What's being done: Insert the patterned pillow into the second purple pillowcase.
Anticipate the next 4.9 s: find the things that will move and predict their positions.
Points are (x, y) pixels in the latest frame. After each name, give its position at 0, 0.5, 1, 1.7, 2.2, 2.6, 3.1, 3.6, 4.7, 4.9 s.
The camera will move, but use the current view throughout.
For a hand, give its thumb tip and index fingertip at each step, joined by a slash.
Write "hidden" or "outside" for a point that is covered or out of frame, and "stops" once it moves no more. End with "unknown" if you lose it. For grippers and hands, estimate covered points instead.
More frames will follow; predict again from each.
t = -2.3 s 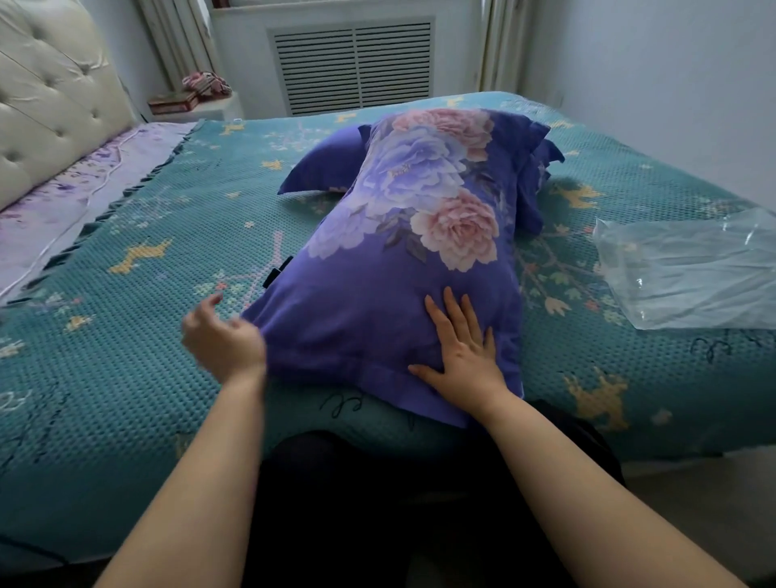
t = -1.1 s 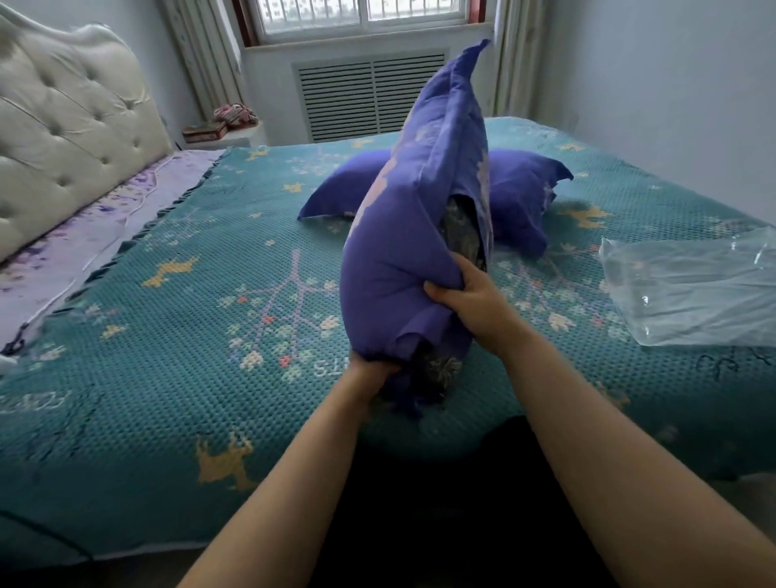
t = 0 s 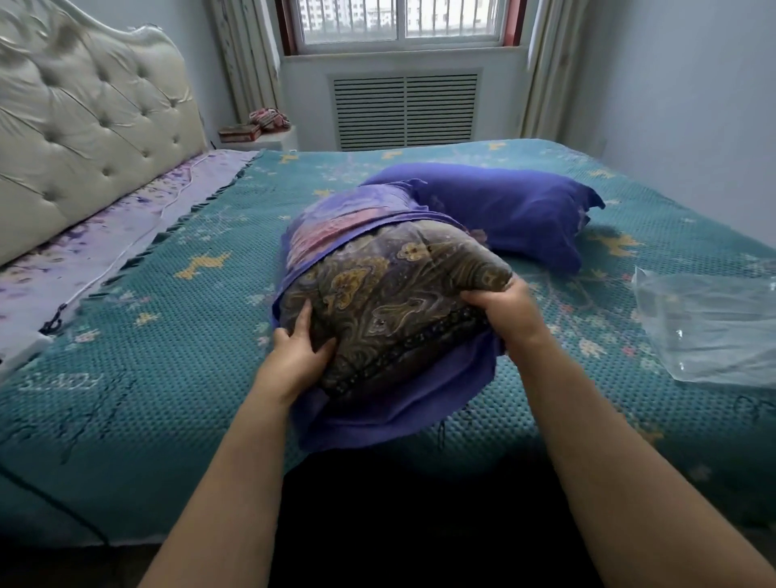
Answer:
purple floral pillowcase: (370, 236) (373, 244) (380, 261) (384, 260) (399, 269) (403, 278) (399, 274) (392, 273) (404, 348) (405, 349)
dark paisley patterned pillow: (394, 297) (400, 328) (412, 352) (407, 366) (416, 371) (415, 362) (412, 352) (413, 345) (400, 292) (404, 282)
left hand: (333, 337)/(304, 300) (341, 314)/(325, 290) (375, 290)/(375, 291) (371, 297)/(357, 308) (387, 314)/(369, 318) (346, 314)/(344, 303) (367, 319)/(351, 301) (334, 365)/(325, 396) (345, 369)/(340, 359) (359, 351)/(348, 342)
right hand: (458, 298)/(462, 278) (377, 319)/(383, 288) (391, 316)/(397, 298) (412, 288)/(421, 298) (479, 308)/(471, 298) (502, 316)/(498, 310) (393, 338)/(393, 304) (350, 383)/(347, 340) (411, 265)/(415, 269) (418, 256)/(422, 262)

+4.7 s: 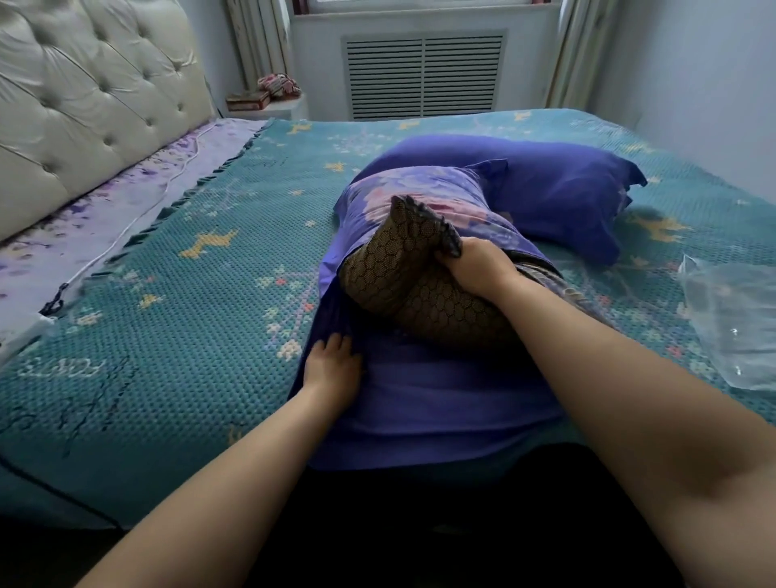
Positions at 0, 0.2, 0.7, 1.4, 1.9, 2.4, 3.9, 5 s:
purple floral pillowcase: (424, 339) (425, 340) (442, 327) (419, 281) (427, 281) (418, 294) (423, 280) (446, 292)
dark paisley patterned pillow: (424, 279) (428, 267) (430, 248) (479, 271) (493, 307) (486, 298) (443, 277) (465, 237)
left hand: (361, 360)/(355, 349) (376, 341)/(363, 331) (436, 329)/(433, 316) (383, 269)/(392, 238) (412, 276)/(415, 234) (419, 288)/(395, 273) (391, 296)/(419, 258) (440, 307)/(452, 285)
right hand: (437, 250)/(441, 254) (445, 239)/(448, 246) (445, 218)/(441, 216) (403, 271)/(409, 268) (434, 319)/(424, 313) (500, 365)/(529, 272) (442, 246)/(443, 241) (508, 262)/(475, 233)

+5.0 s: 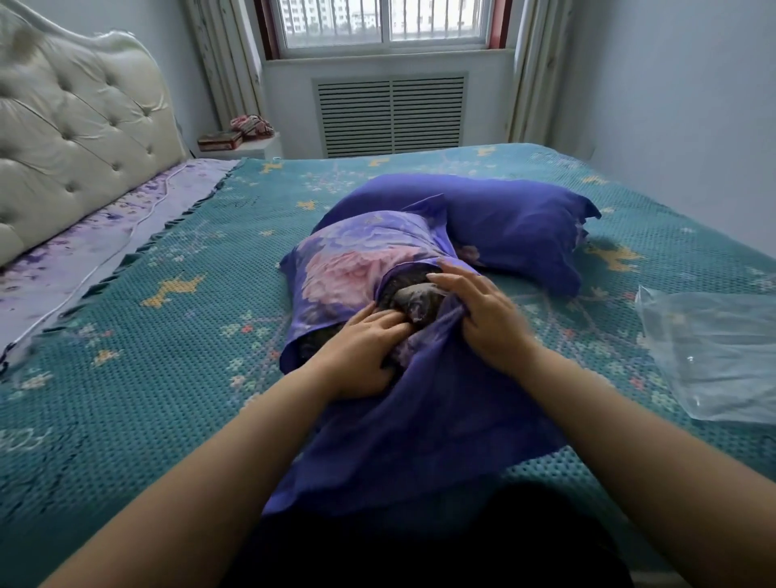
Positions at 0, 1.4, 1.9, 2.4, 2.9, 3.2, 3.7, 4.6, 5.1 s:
dark paisley patterned pillow: (412, 301) (382, 322) (412, 353) stops
left hand: (400, 361)/(412, 336) (407, 349)/(409, 342) (448, 399)/(451, 380) (448, 396)/(447, 403) (429, 368)/(426, 402) (410, 357)/(405, 394) (406, 349)/(410, 376) (465, 381)/(456, 391) (504, 490)/(511, 442)
right hand: (464, 314)/(431, 284) (479, 329)/(513, 328) (529, 457)/(533, 465) (515, 454)/(502, 444) (462, 433)/(454, 392) (458, 448)/(448, 390) (456, 418)/(447, 366) (539, 448)/(566, 472) (478, 379)/(489, 361)

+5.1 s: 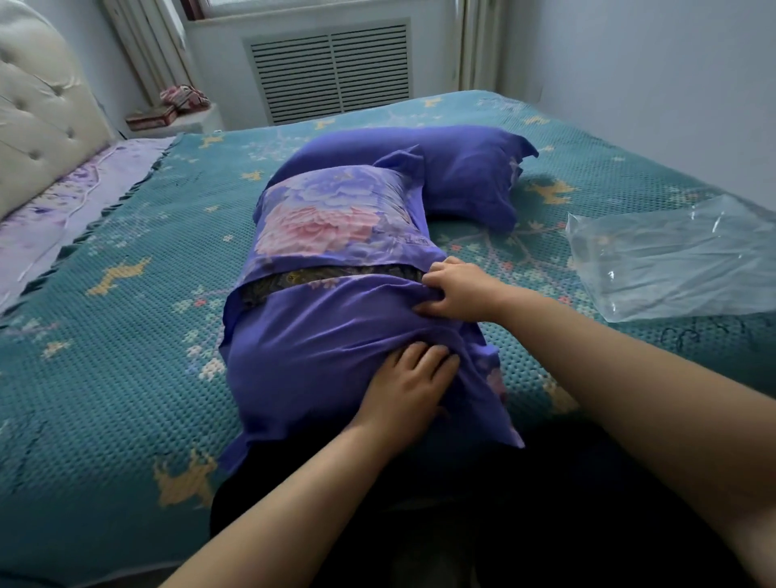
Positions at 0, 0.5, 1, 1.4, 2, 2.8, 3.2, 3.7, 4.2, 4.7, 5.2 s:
purple floral pillowcase: (346, 291) (349, 277) (350, 283) (357, 274) (367, 248) (389, 255) (385, 260) (381, 257) (366, 254) (364, 264) (366, 278)
dark paisley patterned pillow: (327, 275) (327, 275) (327, 275) (307, 278) (282, 282) (353, 256) stops
left hand: (442, 400)/(447, 360) (434, 381)/(448, 357) (422, 374)/(434, 365) (335, 290)/(298, 267) (309, 326)/(321, 340) (385, 351)/(374, 345) (368, 322)/(364, 330) (384, 310)/(371, 317) (391, 382)/(397, 381) (350, 374)/(366, 363) (369, 336)/(316, 301)
right hand: (414, 310)/(425, 293) (402, 248)/(424, 244) (447, 250)/(453, 254) (425, 247)/(439, 220) (415, 220)/(423, 182) (412, 327)/(420, 334) (389, 302)/(401, 302) (403, 281)/(410, 286) (343, 307)/(348, 279) (341, 230)/(351, 210) (354, 216)/(375, 214)

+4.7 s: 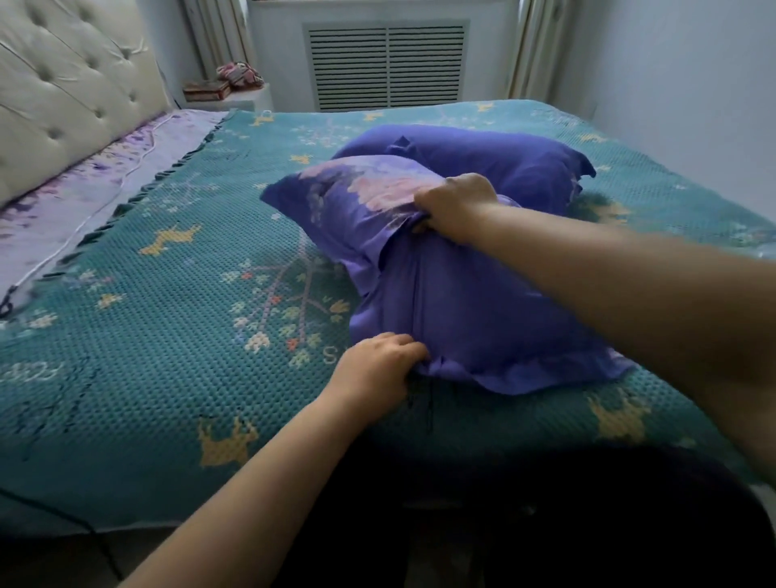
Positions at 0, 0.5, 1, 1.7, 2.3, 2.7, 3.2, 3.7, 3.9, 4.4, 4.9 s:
purple floral pillowcase: (430, 261) (428, 274) (411, 279) (416, 271) (421, 280) (401, 270) (416, 285) (414, 275) stops
left hand: (407, 368)/(421, 359) (427, 332)/(373, 291) (297, 298)/(304, 285) (389, 235)/(369, 233) (367, 256)/(366, 252) (302, 258)/(294, 262) (357, 260)/(366, 246) (416, 221)/(413, 217) (420, 237)/(405, 233) (351, 258)/(346, 256) (322, 237)/(318, 226)
right hand: (410, 224)/(420, 205) (427, 211)/(441, 211) (473, 272)/(490, 264) (447, 216)/(461, 212) (501, 235)/(499, 239) (479, 252)/(469, 236) (476, 255)/(482, 255) (439, 218)/(426, 210) (431, 227)/(428, 225) (436, 231)/(445, 230) (487, 217)/(486, 213)

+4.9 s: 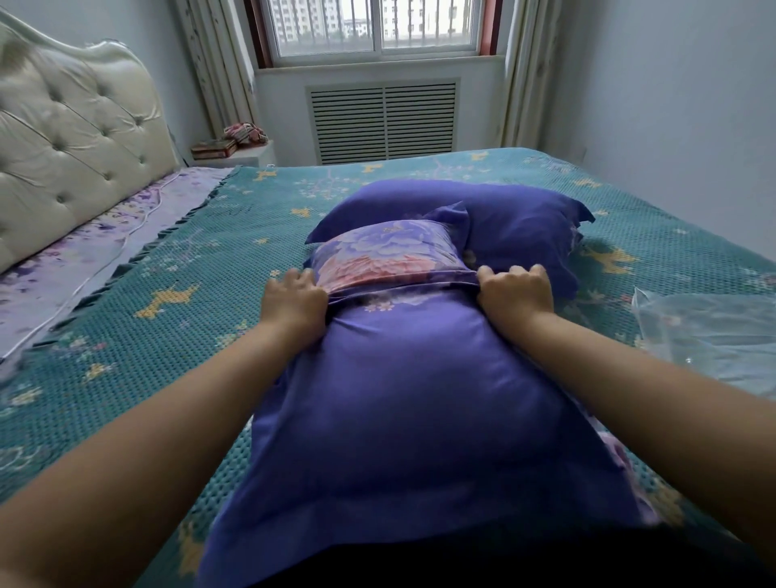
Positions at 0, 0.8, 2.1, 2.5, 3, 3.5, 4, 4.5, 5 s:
purple floral pillowcase: (410, 346) (416, 347) (404, 349) (395, 352) (401, 350) (405, 351) (406, 353) (409, 351) (412, 359)
left hand: (317, 307)/(314, 294) (382, 298)/(373, 292) (318, 326)/(321, 312) (296, 351)/(301, 341) (297, 317)/(291, 321) (344, 314)/(338, 308) (337, 298)/(344, 284) (336, 298)/(350, 287) (335, 329)/(353, 302)
right hand: (489, 282)/(488, 277) (477, 281)/(478, 281) (485, 289)/(484, 294) (508, 308)/(501, 306) (501, 307)/(492, 296) (449, 298)/(467, 290) (452, 275)/(462, 275) (465, 264)/(460, 254) (503, 311)/(490, 303)

